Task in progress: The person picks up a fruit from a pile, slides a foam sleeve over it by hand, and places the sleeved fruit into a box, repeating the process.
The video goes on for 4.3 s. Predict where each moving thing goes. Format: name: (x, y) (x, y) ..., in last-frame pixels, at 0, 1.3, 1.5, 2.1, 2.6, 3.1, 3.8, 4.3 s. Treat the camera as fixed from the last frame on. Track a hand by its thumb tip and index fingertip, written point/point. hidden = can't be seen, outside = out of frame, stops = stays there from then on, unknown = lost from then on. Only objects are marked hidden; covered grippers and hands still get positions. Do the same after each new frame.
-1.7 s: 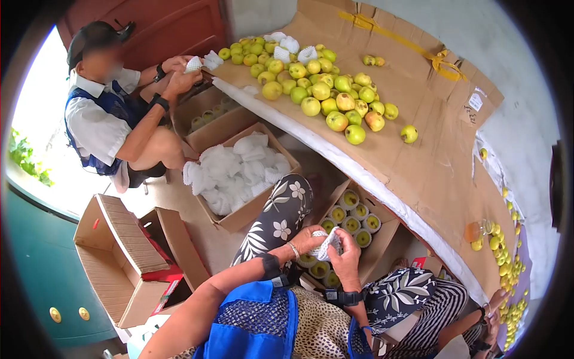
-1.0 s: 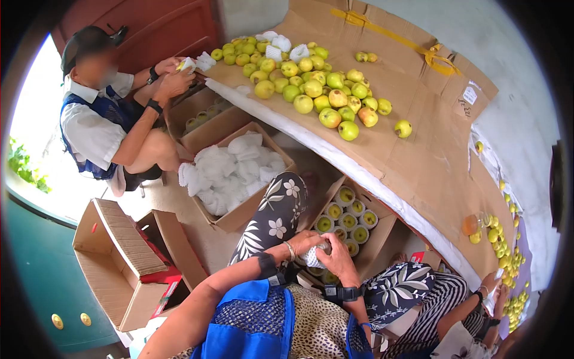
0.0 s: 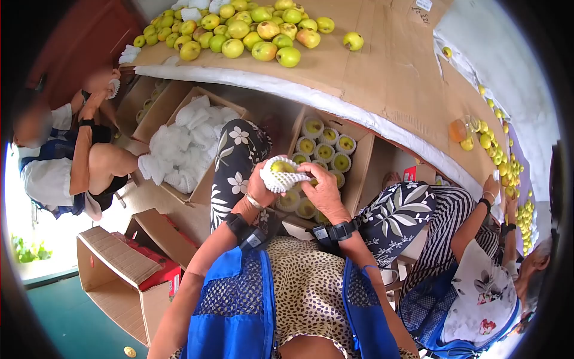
yellow-green apple: (283, 171) (285, 175) (285, 172) (285, 170) (299, 175) (288, 171) (290, 183) (293, 187)
white foam net sleeve: (282, 178) (285, 180) (282, 176) (282, 175) (297, 177) (289, 172) (291, 185) (293, 187)
left hand: (264, 159)/(286, 157) (270, 162)/(285, 166) (271, 161)/(285, 163) (267, 161)/(286, 158) (283, 163)/(294, 164) (286, 171)/(291, 162) (284, 167)/(290, 169) (291, 175)/(291, 171)
right hand: (303, 180)/(302, 165) (297, 188)/(300, 175) (298, 183)/(303, 177) (288, 191)/(310, 154) (295, 188)/(305, 156) (308, 168)/(311, 161) (296, 182)/(294, 178) (295, 189)/(295, 178)

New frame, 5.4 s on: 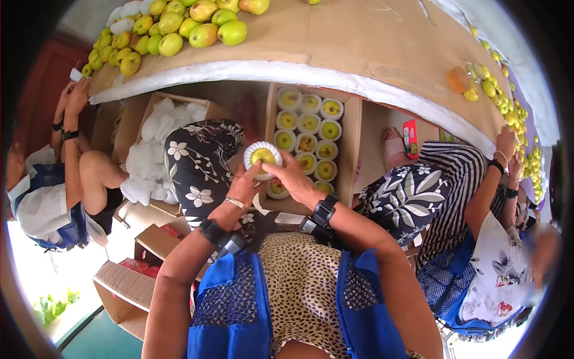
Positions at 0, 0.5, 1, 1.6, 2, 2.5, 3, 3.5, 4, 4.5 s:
yellow-green apple: (263, 159) (289, 135) (286, 115) (284, 116) (286, 117) (285, 115) (284, 115) (284, 115) (280, 146) (277, 159)
white foam net sleeve: (263, 161) (289, 137) (286, 115) (284, 117) (286, 118) (285, 116) (284, 116) (284, 116) (280, 147) (277, 160)
left hand: (255, 162)/(256, 156) (197, 159)/(191, 134) (191, 157)/(191, 138) unknown
right hand: (264, 165)/(267, 153) (292, 141)/(300, 135) (287, 119)/(293, 118) (284, 124)/(292, 115) (286, 125)/(296, 114) (285, 121)/(291, 114) (285, 118)/(291, 115) (286, 117)/(292, 117) (284, 152)/(288, 143) (278, 164)/(284, 151)

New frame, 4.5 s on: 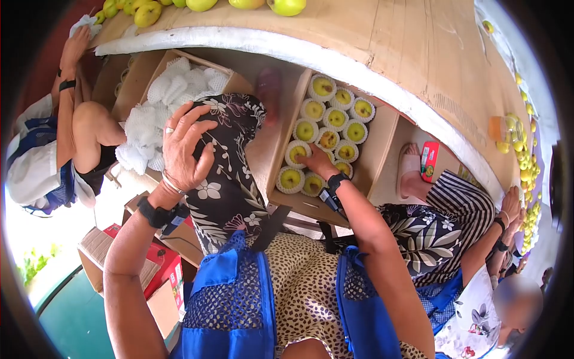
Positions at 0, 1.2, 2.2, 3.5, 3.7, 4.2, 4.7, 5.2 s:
white foam net sleeve: hidden hidden hidden hidden (164, 160) (152, 165) (256, 169) (324, 185)
right hand: (296, 158)/(304, 144) (286, 164)/(298, 136) (310, 145)/(306, 143) (391, 152)/(385, 142) (389, 148)/(382, 138) (381, 146)/(375, 134) (311, 195)/(303, 171) (337, 171)/(342, 161)

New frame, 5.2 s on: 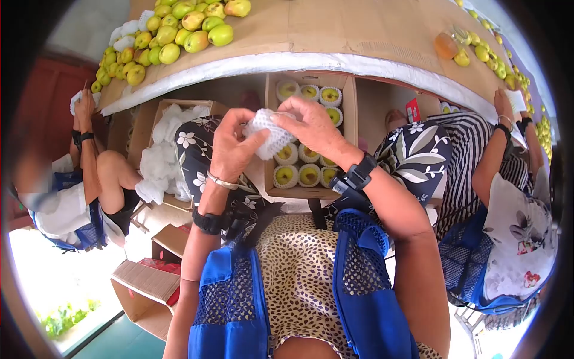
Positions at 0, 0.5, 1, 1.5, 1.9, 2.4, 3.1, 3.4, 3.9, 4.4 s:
white foam net sleeve: (269, 134) (273, 130) (282, 149) (273, 149) (262, 149) (263, 143) (255, 139) (251, 136) (246, 133) (267, 140)
left hand: (261, 123)/(258, 116) (255, 121)/(248, 113) (265, 149)/(267, 138) (255, 142)/(264, 130) (244, 138)/(243, 140) (245, 138)/(259, 127) (246, 143)/(234, 132) (240, 141)/(225, 133) (253, 137)/(229, 132) (262, 140)/(248, 132)
right hand: (274, 121)/(281, 116) (276, 120)/(276, 103) (274, 134)/(272, 122) (276, 135)/(280, 120) (278, 156)/(280, 137) (284, 120)/(284, 108) (270, 129)/(272, 129) (278, 120)/(278, 115) (260, 144)/(264, 139) (281, 119)/(279, 114)

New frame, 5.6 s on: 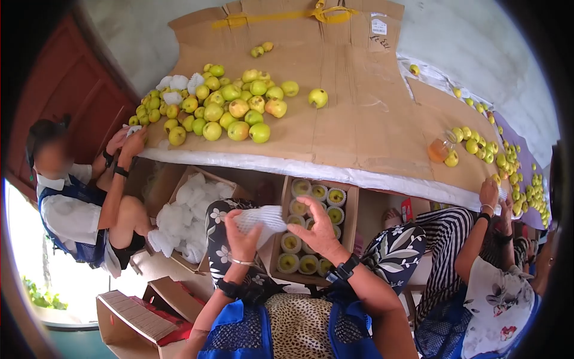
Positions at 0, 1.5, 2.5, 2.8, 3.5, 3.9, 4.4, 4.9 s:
white foam net sleeve: (261, 222) (234, 218) (236, 208) (245, 216) (260, 217) (270, 241) (267, 251) (273, 221)
yellow-green apple: (290, 89) (290, 89) (288, 79) (295, 85) (364, 187) (317, 222) (289, 241) (293, 216)
left hand: (262, 224)/(242, 211) (224, 216)/(228, 199) (227, 216)/(226, 191) (237, 220)/(233, 204) (266, 228)/(262, 215) (273, 257)/(260, 221) (272, 268)/(269, 213) (276, 235)/(272, 219)
right hand: (289, 228)/(300, 200) (243, 182)/(243, 180) (286, 87)/(294, 63) (297, 102)/(303, 59) (400, 194)/(360, 169) (339, 225)/(306, 206) (305, 239)/(278, 226) (301, 228)/(291, 200)

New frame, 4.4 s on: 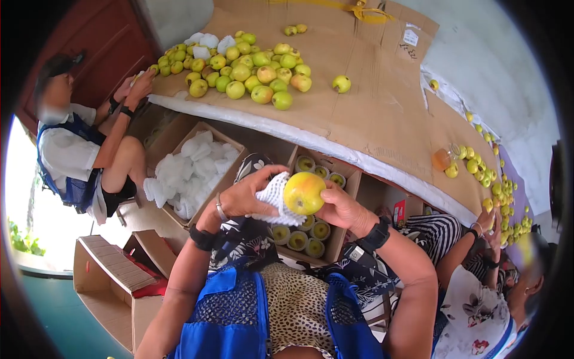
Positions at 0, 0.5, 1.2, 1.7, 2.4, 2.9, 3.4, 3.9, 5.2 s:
white foam net sleeve: (279, 201) (290, 174) (292, 179) (301, 152) (279, 150) (275, 149) (298, 139) (298, 142) (296, 166)
yellow-green apple: (304, 193) (310, 172) (304, 176) (314, 159) (285, 160) (279, 152) (304, 145) (307, 145) (309, 166)
left hand: (280, 220)/(286, 167) (289, 189)/(288, 173) (282, 183)/(279, 184) (302, 168)/(294, 152) (282, 176)/(269, 152) (274, 169)/(259, 148) (290, 163)/(284, 135) (275, 163)/(281, 154) (301, 163)/(281, 116)
right hand: (323, 190)/(296, 178) (318, 183)/(311, 158) (297, 196)/(305, 161) (302, 169)/(319, 143) (299, 162)/(299, 153) (281, 185)/(280, 174) (290, 163)/(303, 138) (299, 163)/(305, 142) (300, 167)/(285, 151)

